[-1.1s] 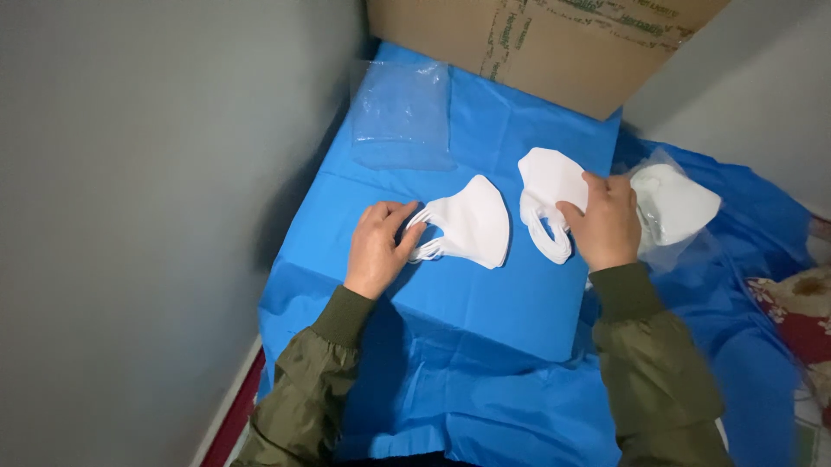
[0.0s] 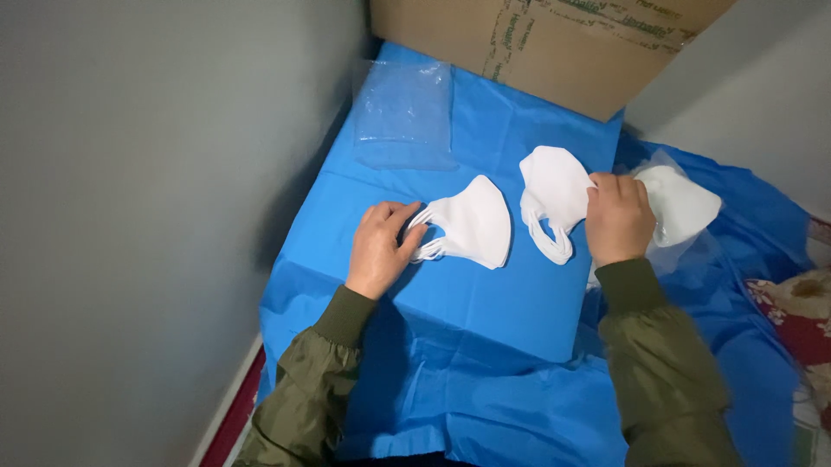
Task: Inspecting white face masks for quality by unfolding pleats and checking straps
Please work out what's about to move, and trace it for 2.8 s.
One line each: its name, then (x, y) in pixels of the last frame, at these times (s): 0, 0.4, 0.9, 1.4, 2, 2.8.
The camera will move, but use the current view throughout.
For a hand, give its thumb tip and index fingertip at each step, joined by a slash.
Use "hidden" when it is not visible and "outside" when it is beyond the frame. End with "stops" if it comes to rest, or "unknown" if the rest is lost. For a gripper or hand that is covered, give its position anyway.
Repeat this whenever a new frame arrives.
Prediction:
white folded face mask: (557, 180) (555, 182) (552, 182) (531, 186) (479, 210) (474, 220)
left hand: (423, 225)/(417, 206) (422, 228)/(417, 208) (422, 228)/(418, 207) (434, 217)/(428, 185) (425, 214)/(430, 194) (426, 223)/(421, 199)
right hand: (592, 188)/(597, 179) (573, 192)/(593, 182) (572, 196)/(587, 191) (571, 200)/(562, 185) (514, 241)/(511, 215) (563, 200)/(590, 173)

